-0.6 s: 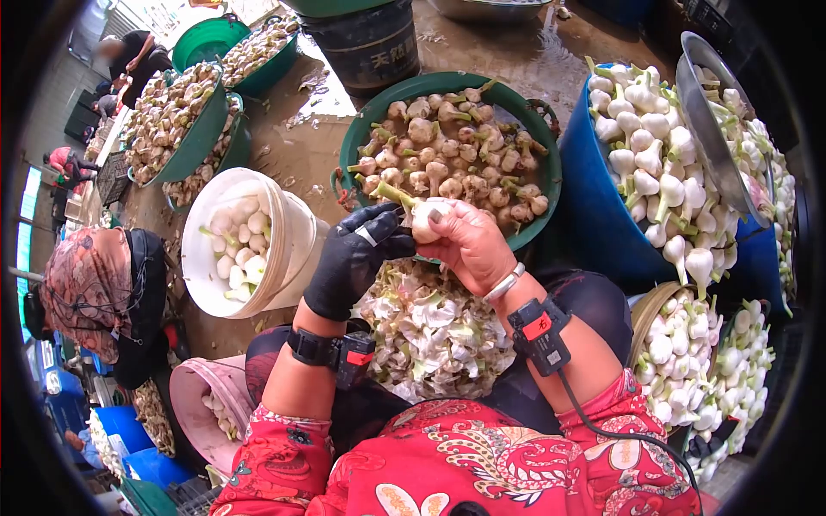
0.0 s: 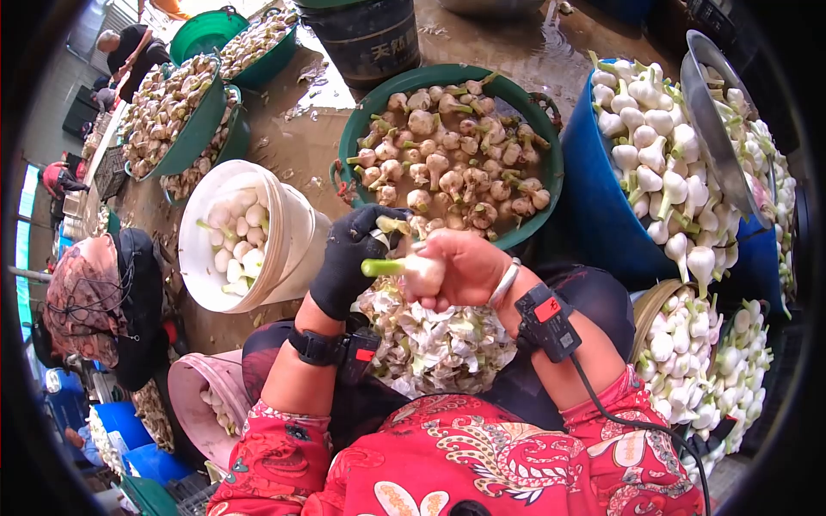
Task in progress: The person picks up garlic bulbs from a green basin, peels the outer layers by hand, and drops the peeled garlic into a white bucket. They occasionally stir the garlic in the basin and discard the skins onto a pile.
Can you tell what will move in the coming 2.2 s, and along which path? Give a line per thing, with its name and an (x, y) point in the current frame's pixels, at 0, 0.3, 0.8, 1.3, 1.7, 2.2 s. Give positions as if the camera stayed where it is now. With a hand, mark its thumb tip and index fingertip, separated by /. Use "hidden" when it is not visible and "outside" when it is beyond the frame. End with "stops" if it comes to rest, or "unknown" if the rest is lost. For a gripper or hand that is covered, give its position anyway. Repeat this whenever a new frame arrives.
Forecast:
garlic bulb with green stem: (421, 273) (425, 230) (425, 216) (421, 280) (421, 250) (351, 216)
left hand: (394, 234)/(404, 219) (367, 222)/(373, 209) (397, 224)/(405, 212) (404, 246)/(413, 224) (400, 234)/(407, 226) (333, 216)/(338, 204)
right hand: (422, 241)/(401, 263) (438, 215)/(411, 212) (415, 230)/(418, 196) (424, 251)/(394, 274) (418, 226)/(407, 228) (413, 286)/(413, 282)

